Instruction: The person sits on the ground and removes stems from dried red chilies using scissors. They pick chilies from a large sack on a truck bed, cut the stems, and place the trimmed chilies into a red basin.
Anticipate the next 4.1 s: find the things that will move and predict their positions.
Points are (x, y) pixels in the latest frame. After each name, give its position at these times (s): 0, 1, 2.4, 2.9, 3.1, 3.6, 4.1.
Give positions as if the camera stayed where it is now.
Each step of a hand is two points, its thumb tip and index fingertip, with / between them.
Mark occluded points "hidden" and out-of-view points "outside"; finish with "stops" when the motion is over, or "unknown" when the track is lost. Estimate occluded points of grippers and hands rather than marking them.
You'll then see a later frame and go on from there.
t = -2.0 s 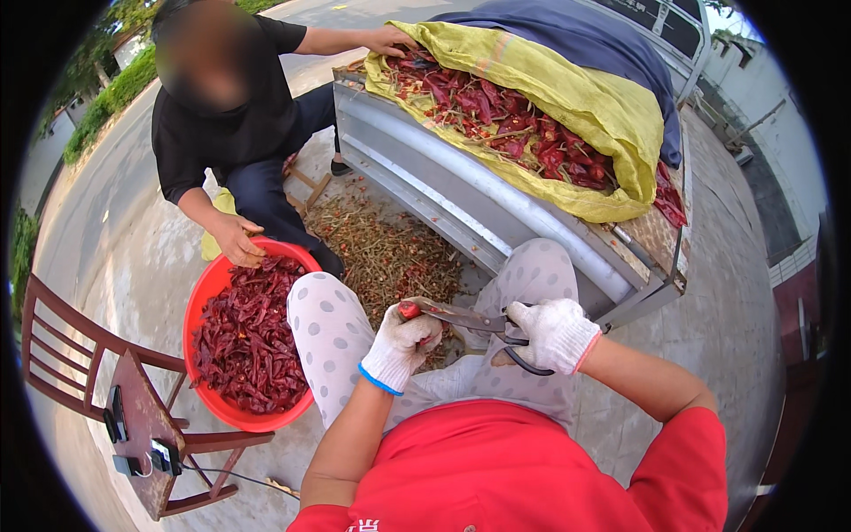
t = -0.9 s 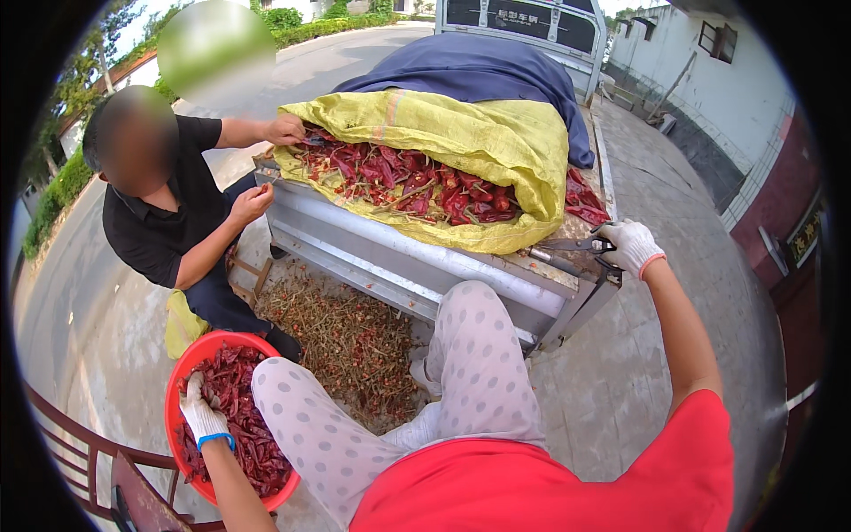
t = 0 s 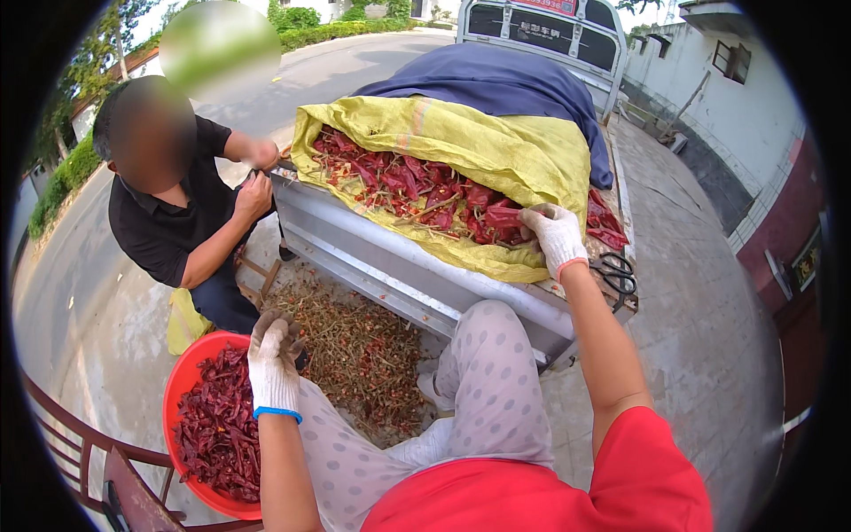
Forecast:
slim dried red chili: (523, 221) (381, 369) (393, 358) (349, 354) (350, 353) (359, 355) (357, 350)
left hand: (275, 323)/(271, 312) (394, 364)/(402, 351) (397, 364)/(397, 363) (363, 359)/(360, 351) (363, 361)/(363, 350) (371, 365)/(375, 352) (371, 358)/(375, 339)
right hand: (525, 213)/(522, 217) (398, 355)/(389, 347) (403, 324)/(400, 334) (452, 253)/(451, 249) (487, 216)/(480, 211) (514, 214)/(505, 208) (457, 245)/(461, 240)

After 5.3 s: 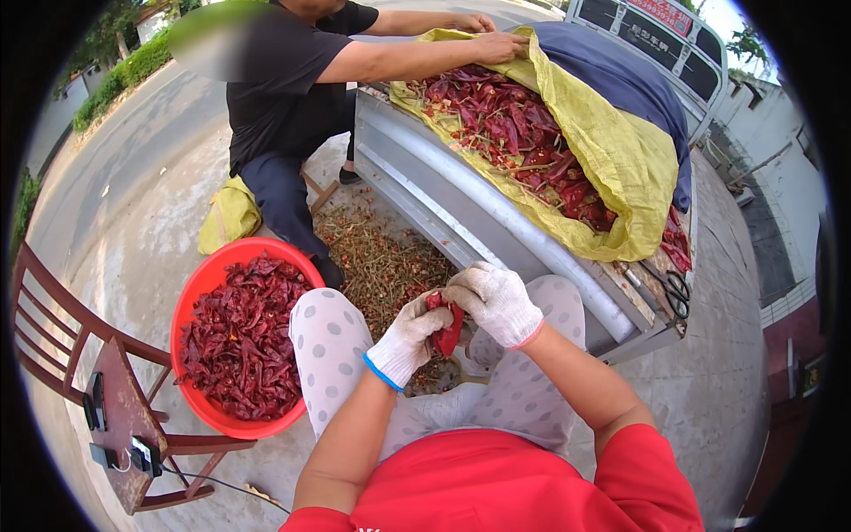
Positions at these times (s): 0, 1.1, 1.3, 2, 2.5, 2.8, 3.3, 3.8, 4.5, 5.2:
slim dried red chili: (433, 305) (445, 325) (398, 304) hidden hidden hidden hidden hidden hidden hidden
long dried red chili: (449, 329) (461, 322) (419, 320) hidden hidden hidden hidden hidden hidden hidden
plump dried red chili: hidden hidden hidden hidden (572, 137) (448, 254) (448, 304) (439, 307) (451, 317) (400, 290)
left hand: (447, 319)/(457, 297) (458, 331)/(462, 324) (421, 309)/(425, 298) (210, 300)/(244, 305) (339, 245)/(310, 221) (461, 278)/(439, 227) (441, 307)/(450, 283) (456, 314)/(445, 296) (454, 324)/(450, 318) (426, 297)/(424, 290)
right hand: (459, 308)/(450, 297) (466, 287)/(466, 297) (461, 269)/(459, 266) (548, 188)/(552, 167) (564, 137)/(571, 127) (459, 251)/(450, 249) (453, 292)/(446, 286) (449, 304)/(444, 295) (467, 282)/(460, 288) (562, 178)/(562, 164)

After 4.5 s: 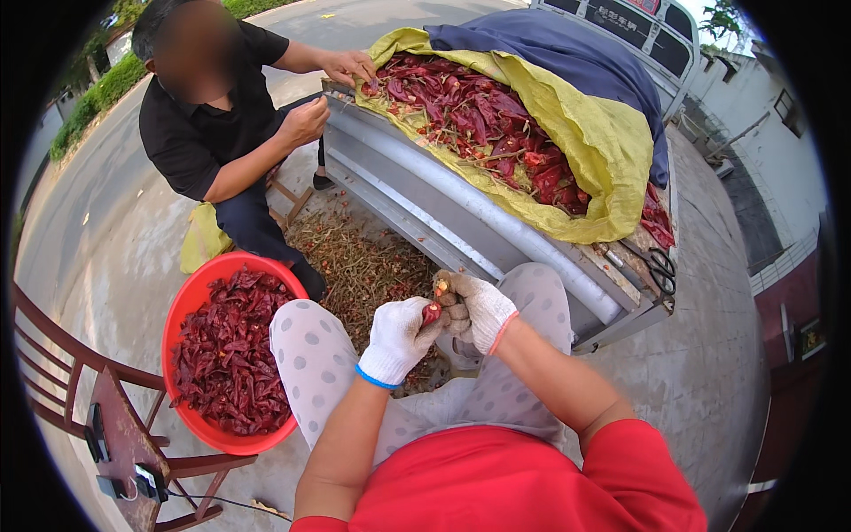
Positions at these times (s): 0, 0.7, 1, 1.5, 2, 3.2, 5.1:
plump dried red chili: (431, 314) (377, 292) (379, 291) (378, 290) (385, 296) (353, 295) hidden
dried red chili: hidden (530, 157) (523, 146) (404, 275) (405, 285) (380, 292) hidden
left hand: (434, 321)/(430, 315) (403, 297)/(401, 290) (400, 292)/(406, 284) (401, 287)/(402, 269) (413, 303)/(411, 275) (378, 301)/(374, 302) (433, 298)/(435, 297)
right hand: (443, 278)/(436, 284) (533, 163)/(531, 149) (527, 146)/(524, 144) (406, 306)/(405, 298) (413, 289)/(407, 278) (429, 255)/(426, 245) (434, 264)/(435, 279)

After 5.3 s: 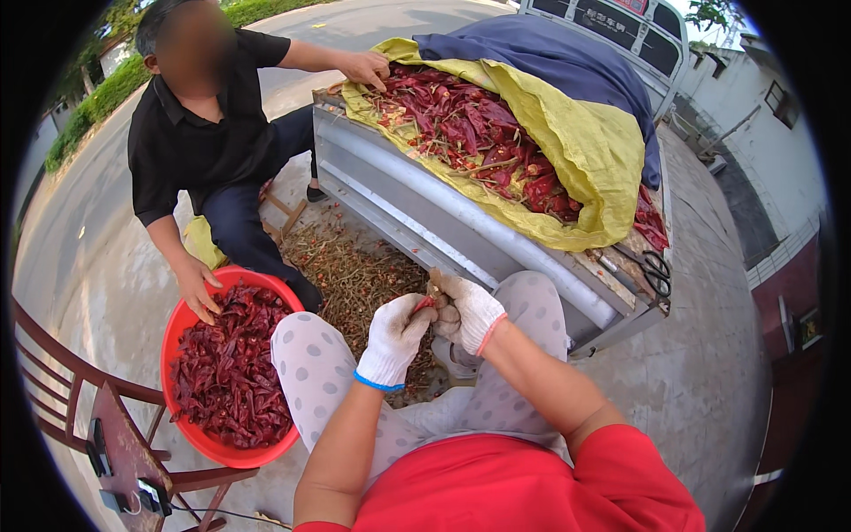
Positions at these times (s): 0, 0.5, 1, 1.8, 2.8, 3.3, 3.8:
small dried red chili: (424, 305) (413, 303) (405, 308) (407, 311) (421, 305) (425, 311) (407, 325)
dried red chili: hidden hidden hidden (557, 193) (453, 307) (443, 303) (429, 323)
left hand: (428, 315)/(430, 307) (419, 311)/(425, 306) (410, 319)/(419, 311) (417, 321)/(424, 309) (444, 315)/(439, 294) (445, 318)/(445, 306) (429, 332)/(433, 321)
right hand: (434, 269)/(438, 285) (434, 299)/(431, 292) (511, 293)/(506, 293) (558, 193)/(552, 177) (451, 294)/(445, 292) (436, 301)/(437, 297) (430, 280)/(428, 299)

